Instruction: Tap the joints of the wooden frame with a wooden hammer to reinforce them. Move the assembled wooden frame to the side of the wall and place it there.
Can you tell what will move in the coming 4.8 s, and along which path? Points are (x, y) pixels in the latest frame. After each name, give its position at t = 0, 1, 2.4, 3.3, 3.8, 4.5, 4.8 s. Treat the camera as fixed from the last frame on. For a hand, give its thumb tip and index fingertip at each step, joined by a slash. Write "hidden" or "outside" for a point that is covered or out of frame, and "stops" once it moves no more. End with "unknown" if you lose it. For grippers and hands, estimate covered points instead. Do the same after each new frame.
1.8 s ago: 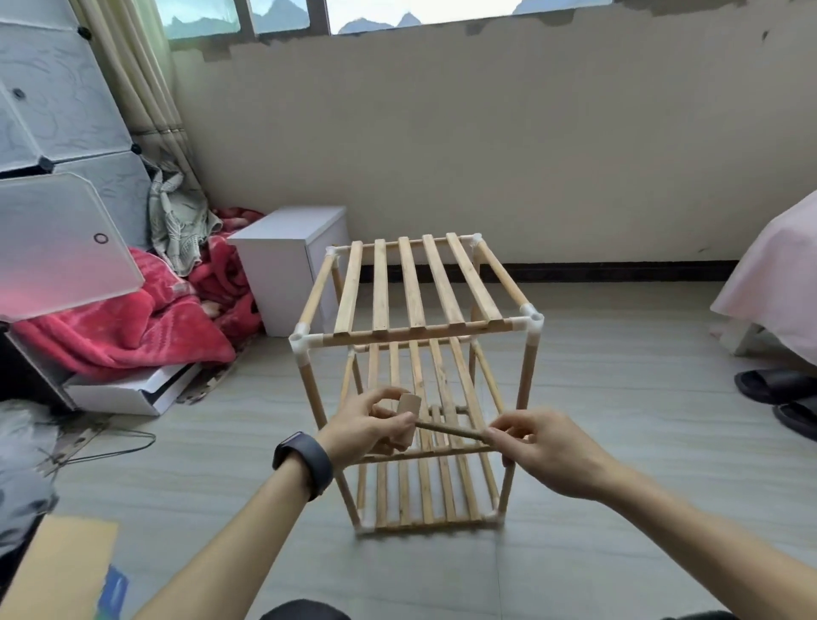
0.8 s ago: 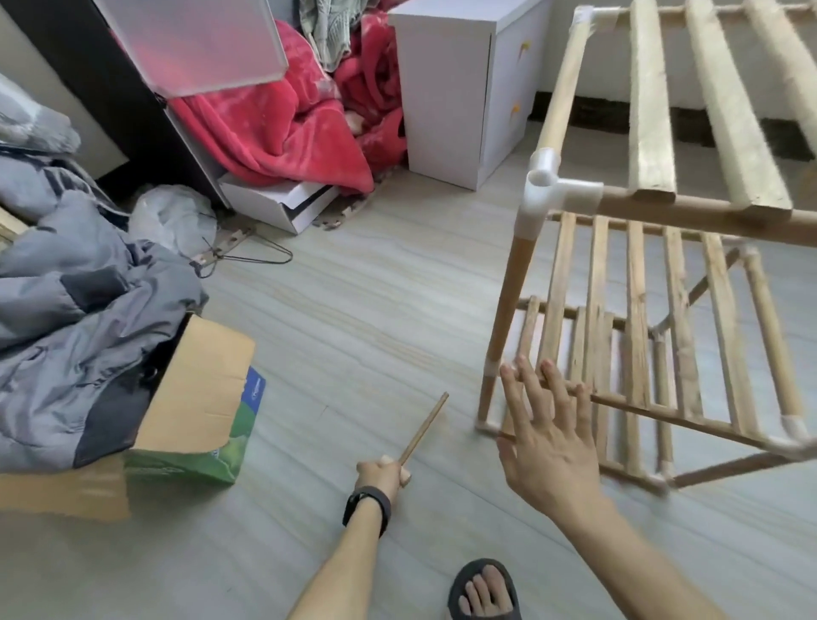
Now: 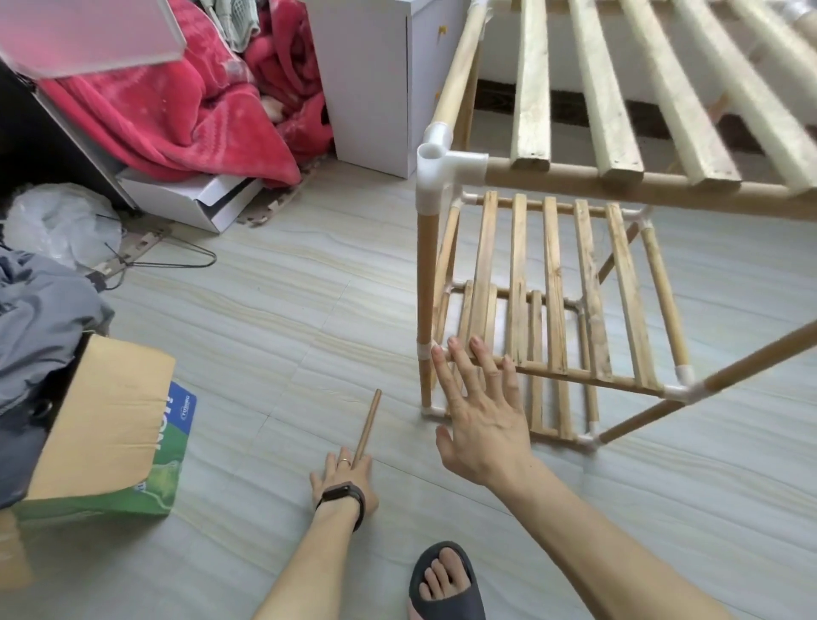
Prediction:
small wooden hammer: (361, 442) hidden hidden hidden (451, 486) stops
three-tier slatted wooden frame: (574, 230) (582, 279) (786, 385) (717, 369) (735, 340) (755, 287) (718, 302)
left hand: (361, 484)/(365, 448) (513, 140)/(484, 162) (633, 236)/(687, 282) (604, 332)/(585, 344) (614, 287)/(596, 329) (580, 377)/(574, 380) (556, 402)/(554, 416)
right hand: (441, 423)/(445, 345) outside outside outside outside outside (796, 489)/(778, 493)

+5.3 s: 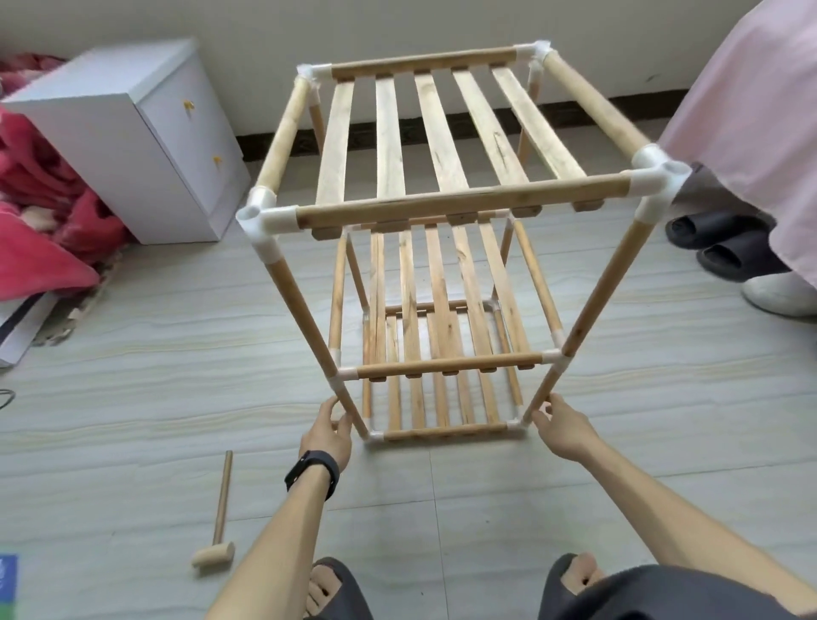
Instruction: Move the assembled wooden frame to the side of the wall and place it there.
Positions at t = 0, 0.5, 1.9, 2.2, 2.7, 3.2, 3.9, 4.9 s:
three-tier slatted wooden frame: (440, 275) (453, 302) hidden hidden hidden hidden hidden hidden
left hand: (345, 408)/(343, 398) (232, 221)/(248, 251) unknown
right hand: (534, 407)/(541, 402) (546, 280)/(526, 282) unknown

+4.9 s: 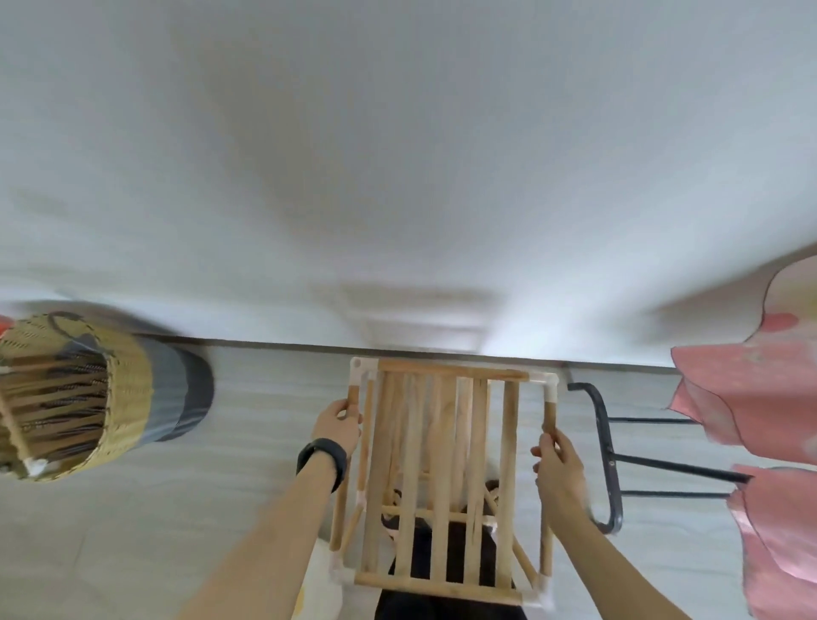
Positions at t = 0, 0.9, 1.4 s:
three-tier slatted wooden frame: (444, 476) (440, 390) (439, 390)
left hand: (352, 403)/(358, 405) (369, 337)/(371, 339) (382, 423)/(383, 402)
right hand: (548, 434)/(544, 426) (519, 358)/(513, 357) (496, 445)/(485, 430)

